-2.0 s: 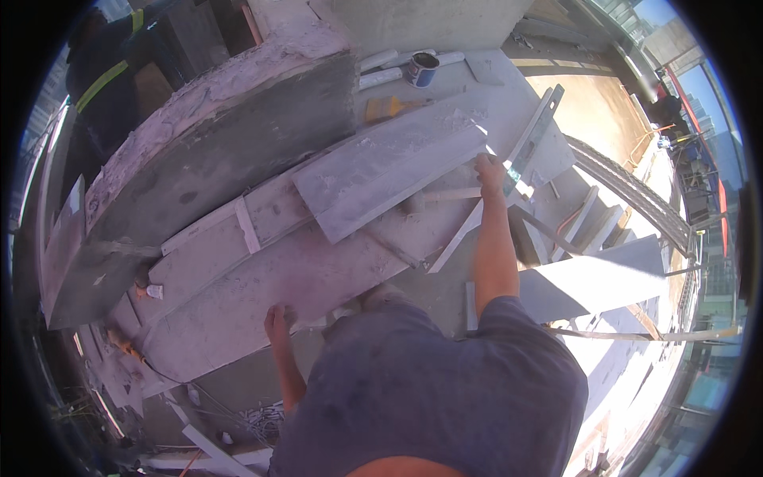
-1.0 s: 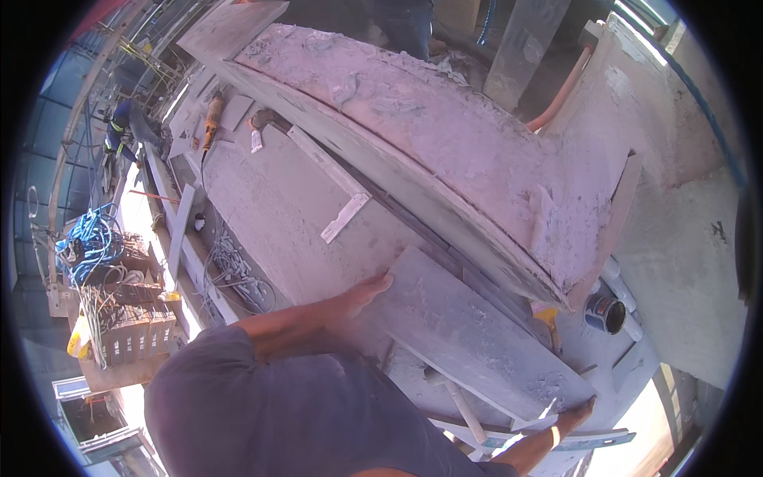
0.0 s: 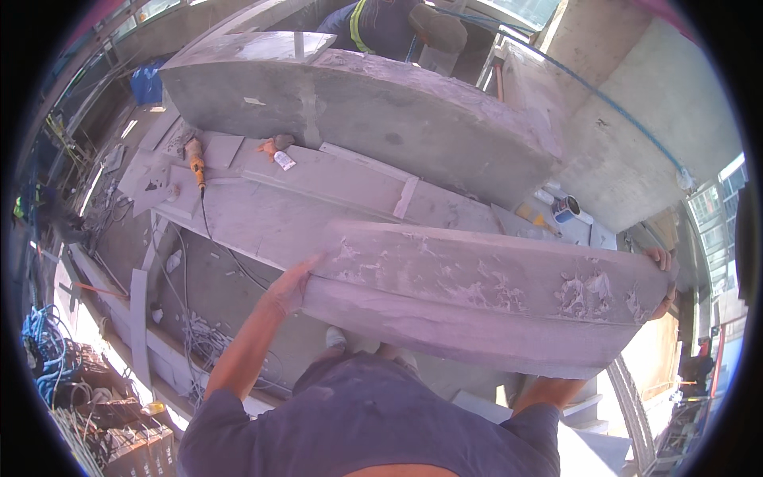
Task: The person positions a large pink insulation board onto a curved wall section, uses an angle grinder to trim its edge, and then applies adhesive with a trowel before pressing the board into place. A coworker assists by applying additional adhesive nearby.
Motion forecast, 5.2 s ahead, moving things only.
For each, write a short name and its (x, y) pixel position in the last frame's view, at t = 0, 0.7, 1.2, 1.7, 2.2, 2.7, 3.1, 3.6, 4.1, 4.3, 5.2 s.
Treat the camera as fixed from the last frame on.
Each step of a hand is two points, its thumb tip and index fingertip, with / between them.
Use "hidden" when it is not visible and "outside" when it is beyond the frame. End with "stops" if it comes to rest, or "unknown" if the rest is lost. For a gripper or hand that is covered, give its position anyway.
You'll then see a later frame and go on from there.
long dark reddish stone slab: (483, 298) (485, 256) (424, 166) (417, 96) (443, 75) (421, 90) (419, 92) (415, 94) (438, 102) (437, 102) (404, 84)
left hand: (315, 253)/(333, 258) (192, 197)/(210, 202) (231, 123)/(241, 121) (322, 29)/(321, 31) (359, 13)/(359, 19) (378, 35)/(362, 38) (371, 42)/(353, 46) (368, 40)/(348, 45) (343, 38)/(327, 46) (343, 37)/(327, 44) (343, 41)/(340, 42)
right hand: (671, 282)/(676, 259) (645, 256)/(639, 248) (602, 231)/(594, 224) (595, 200)/(594, 202) (579, 159)/(578, 164) (584, 177)/(582, 183) (580, 175)/(578, 182) (576, 174)/(574, 179) (560, 150)/(562, 161) (557, 151)/(562, 164) (529, 119)/(552, 132)

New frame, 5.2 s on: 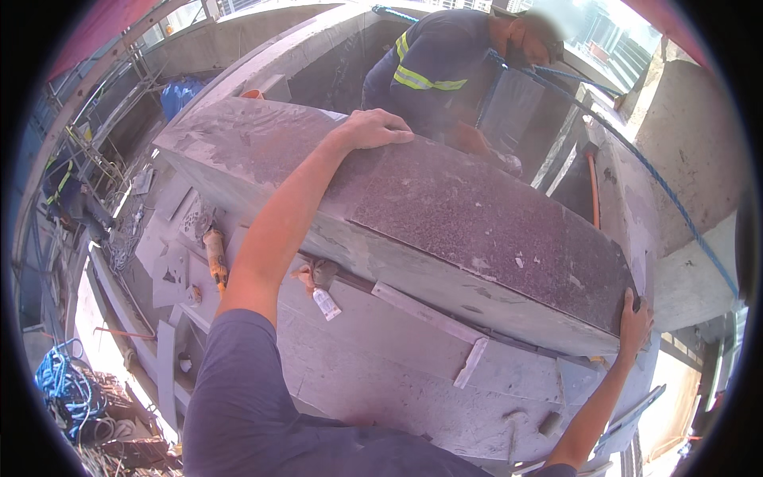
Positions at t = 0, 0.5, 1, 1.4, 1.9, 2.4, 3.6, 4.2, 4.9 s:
long dark reddish stone slab: (495, 221) (488, 212) (503, 222) (509, 222) (509, 227) (514, 228) (517, 231) (529, 236) (523, 238)
left hand: (408, 136)/(402, 128) (406, 138)/(405, 130) (416, 132)/(415, 128) (419, 134)/(419, 133) (417, 133)/(416, 130) (419, 135)/(417, 130) (404, 132)/(411, 128) (395, 173)/(376, 144) (389, 172)/(365, 140)
right hand: (628, 281)/(644, 289) (488, 177)/(501, 141) (411, 197)/(411, 165) (414, 196)/(413, 166) (394, 183)/(404, 152) (389, 189)/(401, 156) (382, 183)/(398, 155) (600, 254)/(609, 240) (621, 259)/(619, 258)

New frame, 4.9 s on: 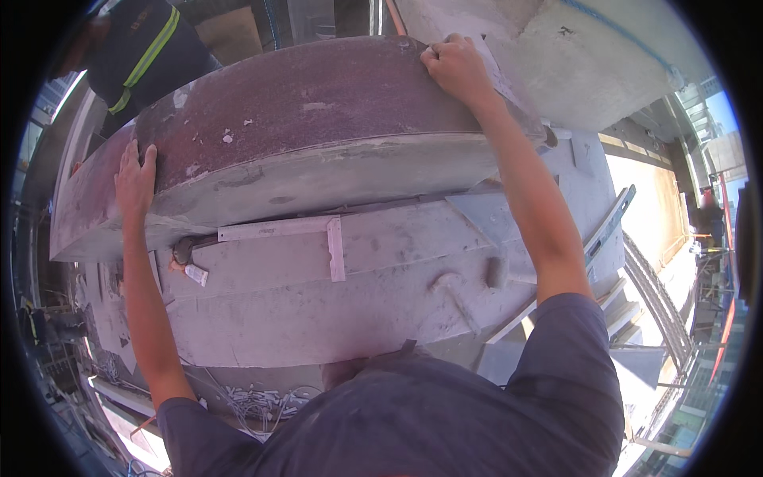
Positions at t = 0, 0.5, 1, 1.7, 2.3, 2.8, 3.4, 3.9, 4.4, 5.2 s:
long dark reddish stone slab: (304, 105) (306, 101) (282, 93) stops
left hand: (149, 150)/(130, 142) (146, 151)/(129, 141) (144, 155)/(128, 147) (146, 189)/(121, 178) (134, 197)/(132, 225) (137, 196)/(126, 228) (137, 195)/(123, 225) (135, 199)/(124, 230) (137, 190)/(128, 207) (107, 203)/(94, 194)
right hand: (427, 51)/(433, 54) (425, 55)/(431, 57) (446, 10)/outside (385, 54)/(393, 37) (153, 111)/(165, 94) (116, 74)/(126, 46) (145, 101)/(154, 82) (134, 90)/(143, 70) (113, 169)/(106, 142) (511, 281)/(516, 267)

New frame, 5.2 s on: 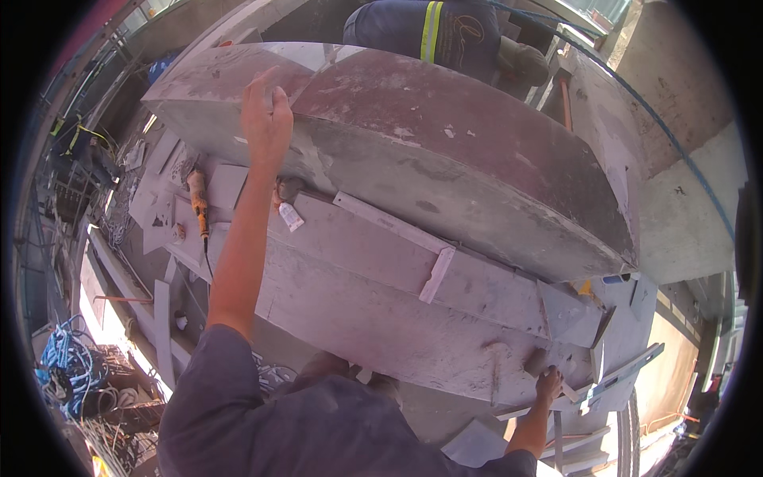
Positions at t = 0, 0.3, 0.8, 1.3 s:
rubber mallet with wooden handle: (550, 374) (558, 379) (483, 145) (395, 68)
left hand: (284, 88)/(274, 70) (337, 50)/(344, 45) (382, 36)/(373, 47) (373, 46)/(378, 51)
right hand: (539, 379)/(549, 369) (554, 377)/(562, 375) (467, 103)/(479, 122) (362, 37)/(385, 54)

